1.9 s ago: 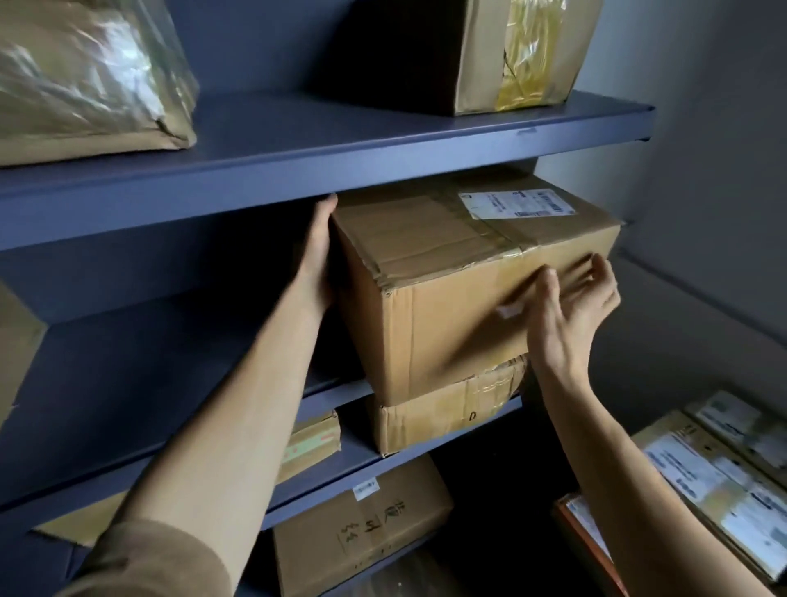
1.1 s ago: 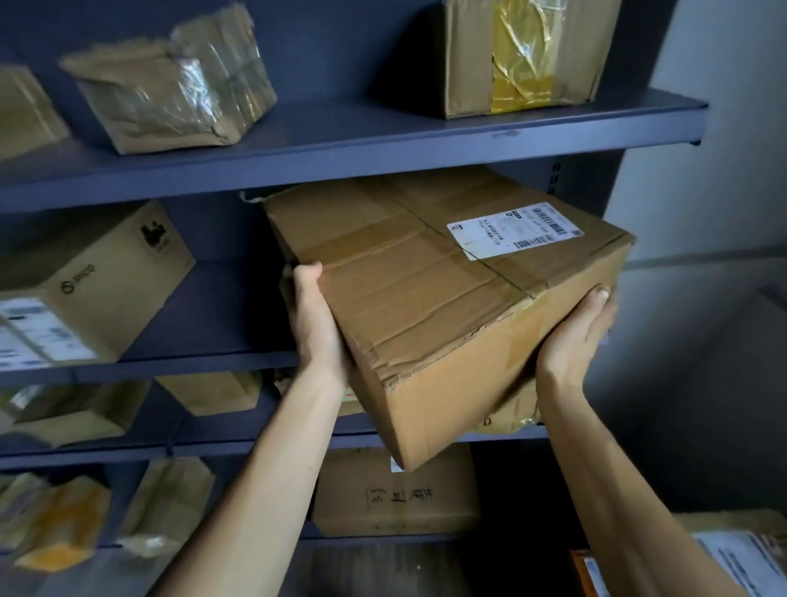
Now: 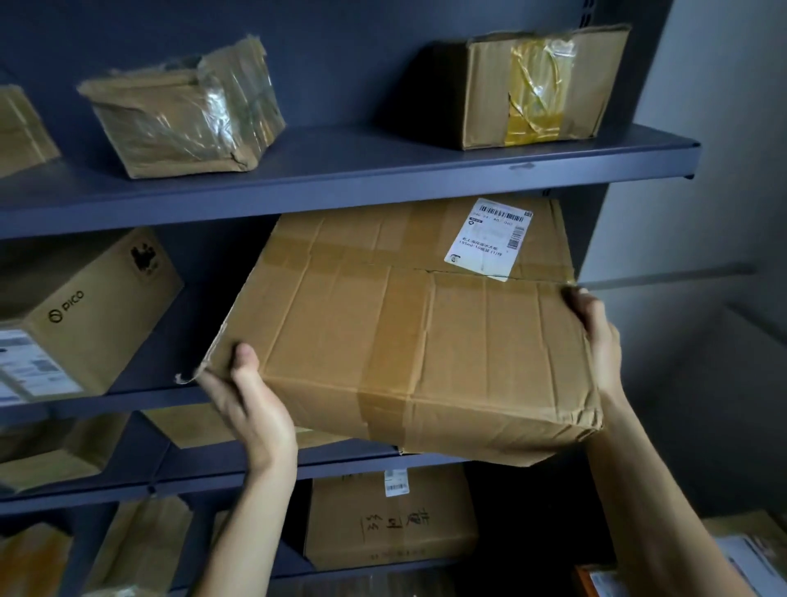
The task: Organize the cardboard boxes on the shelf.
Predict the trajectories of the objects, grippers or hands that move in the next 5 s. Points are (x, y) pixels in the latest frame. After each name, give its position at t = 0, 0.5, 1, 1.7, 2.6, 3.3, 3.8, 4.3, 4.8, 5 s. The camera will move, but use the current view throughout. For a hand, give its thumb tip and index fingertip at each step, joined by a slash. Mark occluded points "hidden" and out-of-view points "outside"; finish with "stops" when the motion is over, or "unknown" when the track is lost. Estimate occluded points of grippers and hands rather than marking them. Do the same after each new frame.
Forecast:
large cardboard box with brown tape and white label: (406, 326) (406, 325) (406, 301) (409, 282) hidden hidden hidden hidden hidden hidden
left hand: (241, 347)/(196, 358) (310, 362)/(219, 347) (347, 318)/(243, 306) (351, 313)/(276, 290) outside outside outside outside outside outside
right hand: (576, 296)/(552, 294) (568, 249)/(553, 269) (576, 273)/(538, 277) (491, 331)/(497, 356) outside outside outside outside outside outside

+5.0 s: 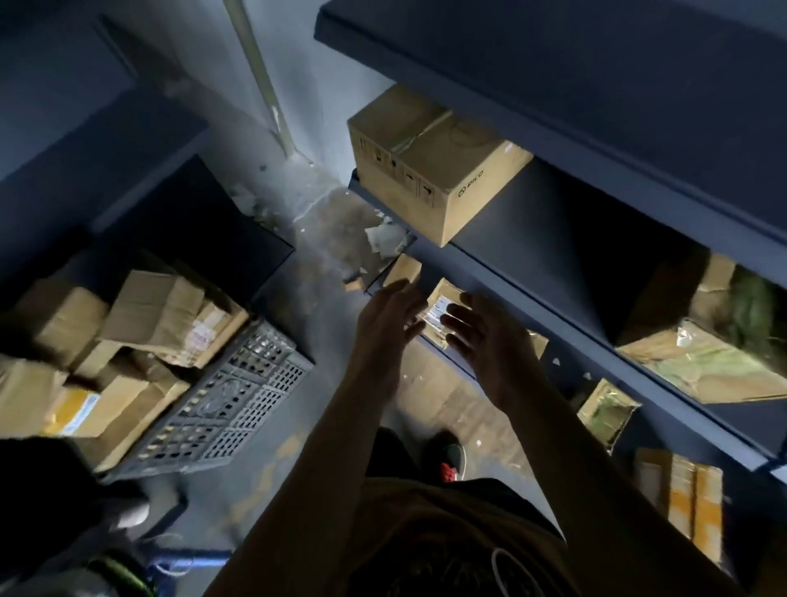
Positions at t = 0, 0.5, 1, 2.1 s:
cardboard box marked with a red circled 12: (433, 163) (424, 172) (471, 206) (486, 218)
left hand: (412, 294)/(414, 288) (369, 123)/(350, 122) (410, 247)/(402, 226) (394, 180)/(380, 173)
right hand: (472, 298)/(457, 300) (459, 179)/(453, 181) (520, 204)/(533, 220) (539, 235)/(537, 243)

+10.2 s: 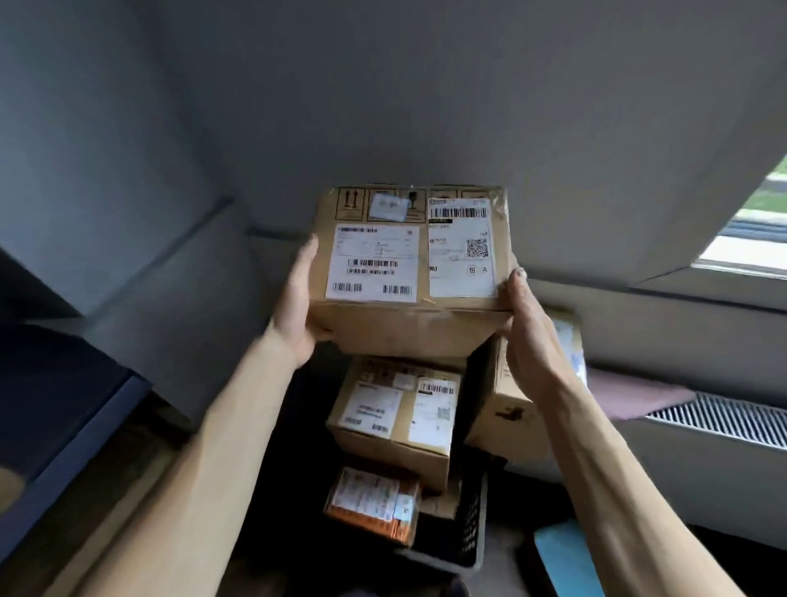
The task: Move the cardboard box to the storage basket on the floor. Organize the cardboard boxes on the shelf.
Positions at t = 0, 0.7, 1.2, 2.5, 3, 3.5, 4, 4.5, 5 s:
cardboard box marked with a red circled 12: (412, 268) (430, 264) (432, 269) (425, 272) (427, 269) (427, 269) hidden hidden hidden
left hand: (311, 236)/(360, 255) (388, 221)/(386, 234) (385, 226)/(392, 237) (383, 298)/(366, 290) (343, 465)/(343, 455) outside outside unknown
right hand: (506, 266)/(491, 255) (490, 226)/(502, 217) (489, 236)/(500, 229) (468, 318)/(487, 310) (409, 437)/(414, 424) outside outside unknown

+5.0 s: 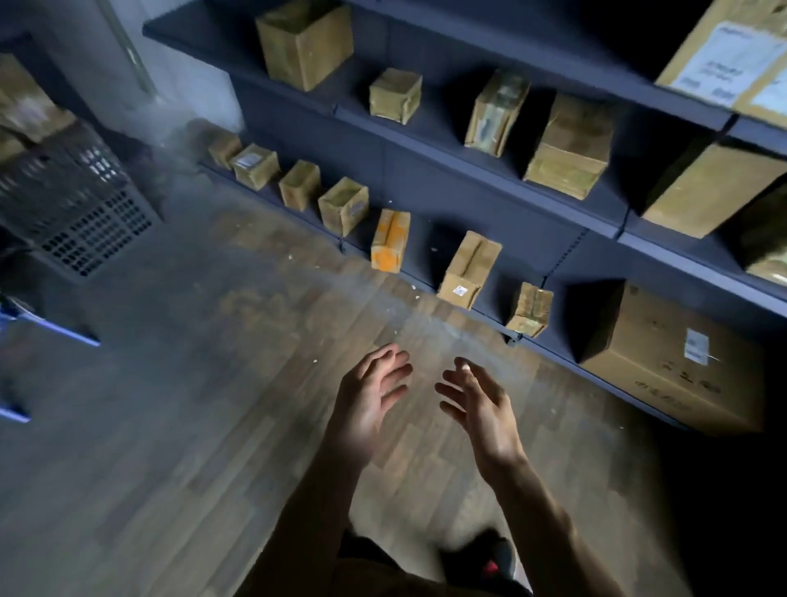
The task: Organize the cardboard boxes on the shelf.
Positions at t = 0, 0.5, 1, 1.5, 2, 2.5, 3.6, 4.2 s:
oblong cardboard box with yellow-green tape: (305, 43) (305, 43) (305, 43) (305, 43) (305, 43) (294, 57) (274, 65) (262, 63)
left hand: (387, 357)/(399, 349) (295, 220)/(306, 215) (244, 125)/(253, 123) (219, 52)/(230, 60) (254, 25)/(254, 33) (275, 22)/(271, 35) (246, 51)/(242, 70) (235, 58)/(236, 74)
right hand: (460, 368)/(453, 359) (345, 209)/(343, 210) (273, 111)/(270, 115) (244, 59)/(248, 68) (274, 35)/(274, 39) (290, 34)/(299, 41) (247, 51)/(285, 91) (252, 53)/(290, 75)

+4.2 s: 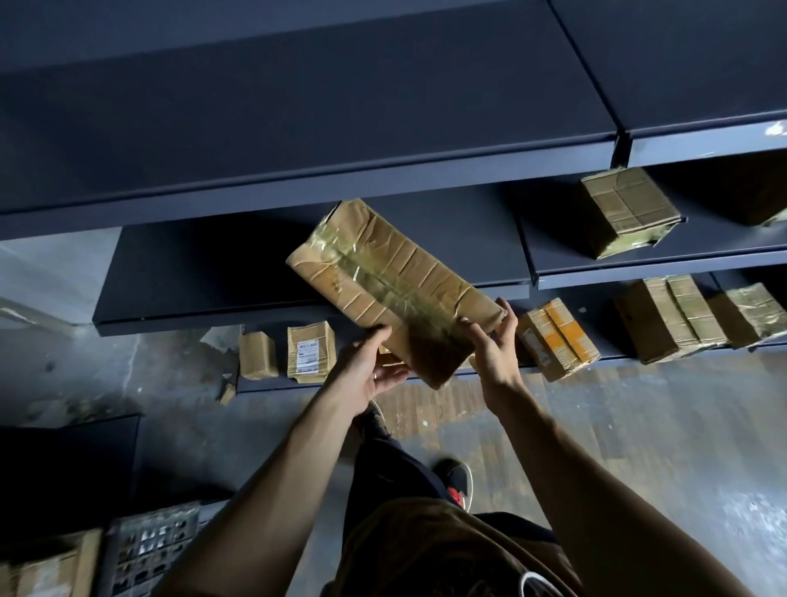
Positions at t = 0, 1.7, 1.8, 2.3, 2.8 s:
oblong cardboard box with yellow-green tape: (396, 291) (494, 346) (484, 355) (442, 346) (460, 343)
left hand: (393, 331)/(393, 345) (476, 227)/(476, 221) (445, 203)/(463, 216) (323, 260)/(335, 281) (321, 267)/(324, 295)
right hand: (456, 320)/(494, 296) (498, 382)/(504, 392) (511, 386)/(511, 392) (531, 347)/(512, 371) (558, 335)/(545, 337)

